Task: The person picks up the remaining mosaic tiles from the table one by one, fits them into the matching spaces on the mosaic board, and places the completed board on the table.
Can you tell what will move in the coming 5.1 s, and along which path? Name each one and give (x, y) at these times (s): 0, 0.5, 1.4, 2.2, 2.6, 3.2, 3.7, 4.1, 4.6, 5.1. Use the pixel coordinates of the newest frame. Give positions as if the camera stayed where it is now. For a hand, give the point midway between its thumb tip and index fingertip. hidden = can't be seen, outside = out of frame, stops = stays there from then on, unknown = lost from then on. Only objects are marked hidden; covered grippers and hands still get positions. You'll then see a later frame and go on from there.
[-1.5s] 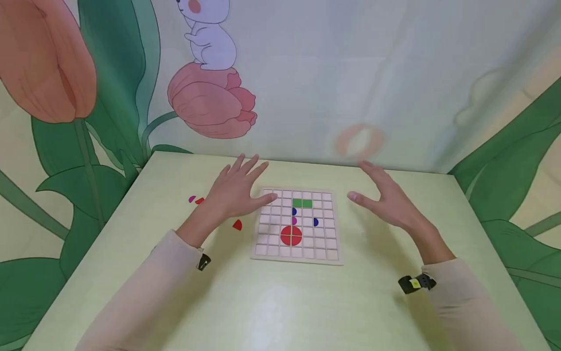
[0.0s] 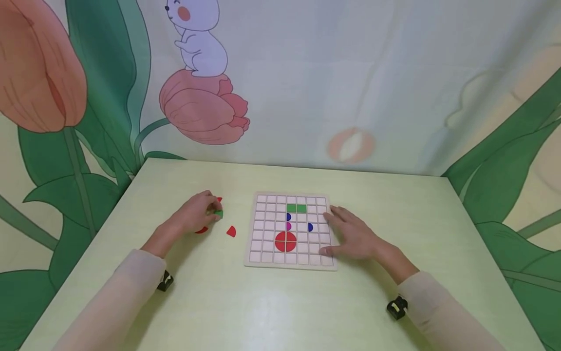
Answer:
green square tile: (219, 214) (224, 213) (310, 203) (312, 211) stops
magenta semicircle tile: (185, 206) (185, 206) (185, 206) (185, 206) (185, 206) (185, 206) (185, 206) (185, 207) (187, 208) (203, 195)
left hand: (225, 212) (230, 210) (308, 199) (312, 205) (310, 202) (252, 191) (194, 199) (194, 203) (194, 204) (211, 195)

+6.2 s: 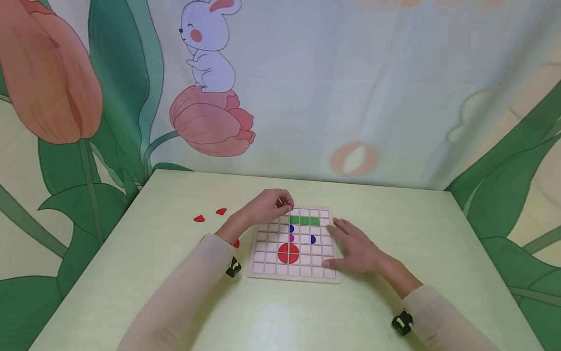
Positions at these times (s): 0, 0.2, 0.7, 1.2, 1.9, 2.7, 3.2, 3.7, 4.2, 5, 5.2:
magenta semicircle tile: (290, 207) (303, 209) (314, 225) (313, 228) stops
red quarter-circle tile: (221, 212) (221, 212) (221, 212) (221, 212) (221, 212) (221, 212) (221, 211) (221, 211) (222, 211) (254, 213) (271, 220)
left hand: (292, 205) (301, 208) (313, 217) (313, 224) (312, 225) (295, 213) (250, 203) (229, 208) (229, 209) (257, 210) (274, 215)

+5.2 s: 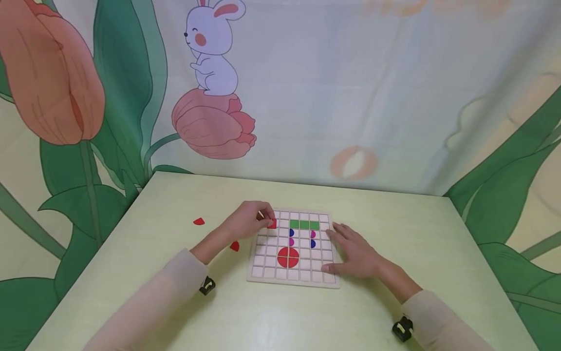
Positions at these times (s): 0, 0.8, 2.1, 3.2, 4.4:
red quarter-circle tile: (272, 223) (306, 251) stops
red quarter-circle tile: (198, 221) (198, 221) (198, 221) (202, 225) (209, 228)
left hand: (274, 219) (305, 241) (259, 217) (206, 220) (217, 226)

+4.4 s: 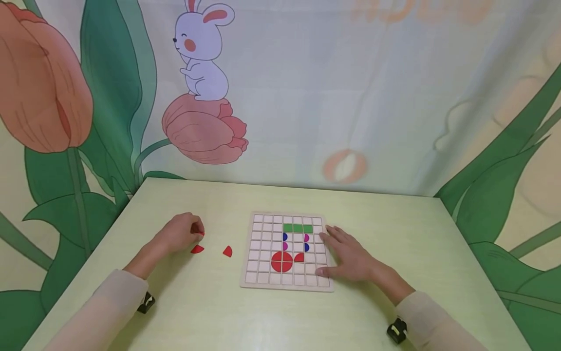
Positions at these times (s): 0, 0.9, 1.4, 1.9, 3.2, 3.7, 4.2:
red quarter-circle tile: (201, 233) (251, 231) (293, 241) (310, 254) stops
left hand: (209, 232) (254, 223) (292, 233) (307, 244) (297, 242) (265, 234) (237, 237)

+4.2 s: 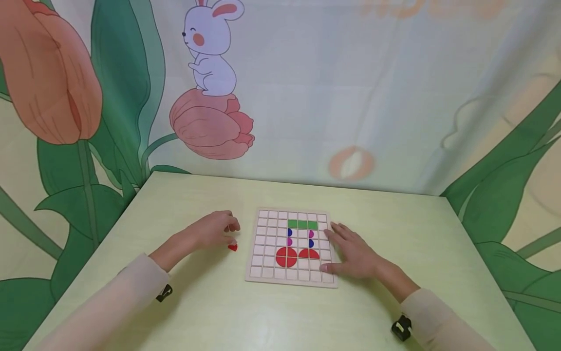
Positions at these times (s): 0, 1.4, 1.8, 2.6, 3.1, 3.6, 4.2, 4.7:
red quarter-circle tile: (233, 247) (228, 246) (227, 247) (247, 239) (266, 242) (276, 238) (289, 237) (299, 249)
left hand: (242, 233) (234, 240) (233, 243) (251, 237) (268, 241) (277, 234) (287, 233) (298, 245)

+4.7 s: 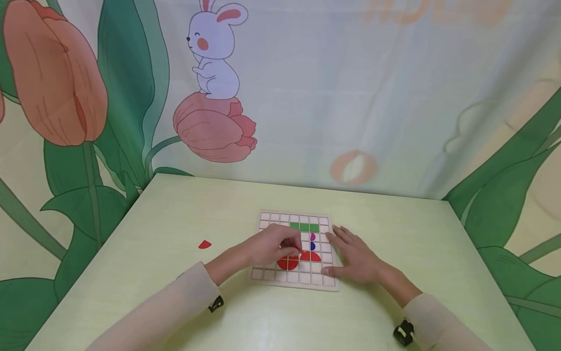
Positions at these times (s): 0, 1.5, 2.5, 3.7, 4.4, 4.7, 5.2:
red quarter-circle tile: (300, 253) (306, 267) stops
left hand: (298, 248) (305, 260) (304, 259) (275, 241) (218, 229) (213, 237) (213, 238)

